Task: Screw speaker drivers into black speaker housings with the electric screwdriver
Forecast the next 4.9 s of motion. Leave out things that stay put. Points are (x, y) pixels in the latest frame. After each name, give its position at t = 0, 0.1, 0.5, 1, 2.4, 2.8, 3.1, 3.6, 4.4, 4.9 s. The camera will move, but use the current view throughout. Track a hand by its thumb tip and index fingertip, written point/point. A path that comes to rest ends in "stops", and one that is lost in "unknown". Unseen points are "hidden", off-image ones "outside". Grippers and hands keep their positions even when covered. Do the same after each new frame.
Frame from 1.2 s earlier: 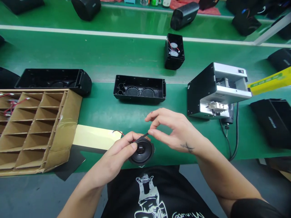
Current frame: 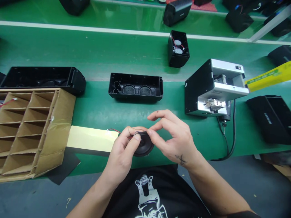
round black speaker driver with red wire: (143, 144) (143, 144) (145, 141) (147, 140) (134, 128) (142, 120) (141, 117) (135, 118) stops
left hand: (139, 133)/(143, 137) (140, 133)/(144, 138) (144, 131)/(145, 137) (146, 130)/(145, 136) (121, 151)/(117, 121) outside outside outside outside outside
right hand: (151, 129)/(151, 134) (151, 129)/(151, 134) (153, 129)/(153, 134) (154, 129)/(154, 134) (134, 123)/(130, 117) (139, 116)/(141, 114) (141, 115)/(141, 109) (131, 120)/(126, 116) (94, 147)/(94, 146) (89, 146)/(90, 147)

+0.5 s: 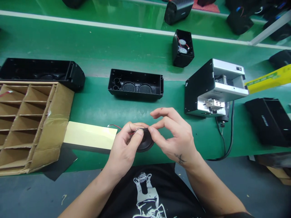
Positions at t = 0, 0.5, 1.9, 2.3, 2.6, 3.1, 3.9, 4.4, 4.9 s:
round black speaker driver with red wire: (144, 139) (146, 138) (134, 125) (141, 118) (141, 115) (134, 116) stops
round black speaker driver with red wire: hidden hidden hidden hidden outside outside outside outside (60, 180)
left hand: (143, 128)/(144, 134) (145, 127)/(144, 133) (119, 147)/(116, 117) outside outside outside outside outside (48, 173)/(57, 162)
right hand: (153, 126)/(152, 131) (154, 126)/(154, 132) (134, 120)/(130, 115) (138, 114)/(140, 112) (140, 113)/(141, 107) (130, 117)/(126, 113) (91, 142)/(91, 142) (87, 142)/(88, 143) (90, 135)/(92, 128)

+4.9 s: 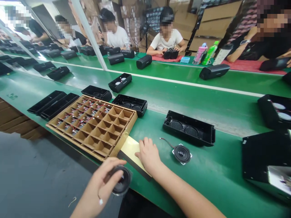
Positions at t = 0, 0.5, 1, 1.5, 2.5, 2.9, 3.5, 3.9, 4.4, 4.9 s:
round black speaker driver with red wire: (120, 180) (133, 187) (154, 175) (154, 173) stops
yellow backing sheet with black foam strips: (133, 152) (136, 154) (185, 169) (209, 198) (224, 184) (212, 176) (196, 179) (193, 183) (184, 172) (154, 151)
thin black foam strip: hidden hidden hidden hidden hidden hidden hidden (181, 186) (256, 203) (266, 167)
left hand: (122, 170)/(124, 164) (139, 178)/(138, 179) (157, 169)/(158, 164) (162, 172)/(159, 175) (183, 185)/(189, 185) (184, 180)/(182, 194) (183, 184)/(184, 204) (184, 192)/(193, 193) (155, 148)/(150, 152) (136, 130)/(137, 128)
right hand: (138, 152)/(140, 147) (140, 158)/(140, 149) (185, 163)/(175, 153) (195, 187)/(187, 169) (189, 181)/(188, 182) (189, 179)/(188, 179) (188, 186)/(187, 186) (188, 191)/(185, 192) outside (231, 96)/(207, 88)

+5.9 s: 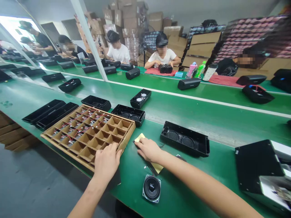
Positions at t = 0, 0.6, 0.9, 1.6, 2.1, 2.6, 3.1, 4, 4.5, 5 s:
round black speaker driver with red wire: (152, 188) (152, 188) (152, 188) (152, 188) (152, 188) (155, 188) (151, 192) (170, 207) (169, 205) (172, 205)
yellow backing sheet with black foam strips: (149, 154) (145, 154) (143, 155) (141, 150) stops
thin black foam strip: (152, 168) (154, 138) (152, 137) (156, 157) (167, 171) (189, 186) (190, 190) (178, 195) (175, 192) (176, 191)
left hand: (119, 149)/(118, 147) (118, 145)/(118, 144) (119, 147)/(119, 146) (151, 159)/(153, 156) (165, 171)/(166, 175) (153, 188)/(164, 171) (157, 191)/(156, 190) (177, 203)/(180, 199) (176, 198)/(179, 199) (178, 196)/(181, 197)
right hand: (138, 150)/(136, 144) (134, 148)/(131, 142) (131, 145)/(130, 141) (160, 165)/(154, 138) (169, 180)/(163, 158) (186, 186)/(179, 186) (190, 189)/(192, 198) (180, 193)/(186, 206) (177, 190)/(181, 200) (177, 188)/(181, 198)

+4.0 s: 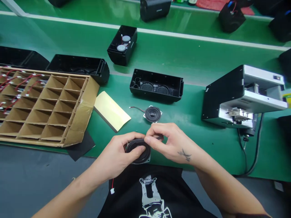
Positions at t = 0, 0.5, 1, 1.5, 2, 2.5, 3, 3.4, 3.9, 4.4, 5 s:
round black speaker driver with red wire: (138, 151) (137, 151) (138, 150) (137, 146) (138, 146) (140, 145) (141, 144) (141, 143) (143, 143) (143, 142) (141, 145)
thin black foam strip: (145, 140) (143, 138) (143, 137) (145, 133) (147, 134) (150, 134) (151, 134) (151, 133) (152, 133) (153, 131) (143, 131)
left hand: (145, 146)/(149, 142) (143, 143)/(148, 142) (144, 141)/(150, 140) (139, 133)/(147, 133) (139, 132)/(145, 136) (142, 133)/(145, 138) (145, 132)/(143, 139) (145, 132)/(142, 137) (147, 131)/(144, 137) (144, 130)/(143, 132) (138, 137)/(145, 130)
right hand: (145, 139)/(152, 146) (143, 137)/(147, 143) (144, 135)/(148, 142) (151, 131)/(153, 137) (155, 131)/(157, 139) (157, 133)/(158, 140) (157, 134)/(156, 140) (157, 134)/(157, 141) (157, 134)/(156, 141) (151, 137)/(151, 137) (147, 135)/(148, 130)

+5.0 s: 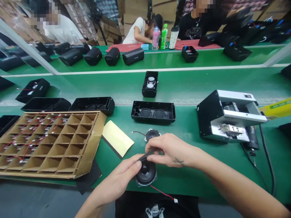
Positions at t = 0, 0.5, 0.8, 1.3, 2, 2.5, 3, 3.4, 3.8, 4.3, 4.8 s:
round black speaker driver with red wire: (145, 170) (149, 172) (150, 173) (150, 172) (151, 171) (152, 169) (153, 167) (154, 168) (154, 166) (153, 166) (151, 168)
thin black foam strip: (145, 156) (150, 157) (151, 157) (154, 156) (157, 156) (159, 156) (159, 156) (160, 158) (162, 158) (157, 157) (153, 154)
left hand: (141, 162)/(147, 154) (146, 164)/(154, 156) (145, 163)/(153, 158) (147, 161)/(156, 160) (149, 157)/(156, 163) (151, 155)/(155, 164) (152, 155)/(152, 163) (154, 155)/(153, 160) (154, 154)/(152, 159) (154, 159)/(156, 156) (151, 163)/(156, 154)
right hand: (149, 159)/(150, 155) (153, 153)/(157, 154) (155, 152)/(159, 155) (161, 150)/(166, 155) (165, 152)/(169, 157) (167, 153)/(171, 158) (167, 155)/(170, 162) (167, 158)/(170, 165) (163, 163)/(166, 162) (157, 164)/(158, 158) (155, 155)/(160, 150)

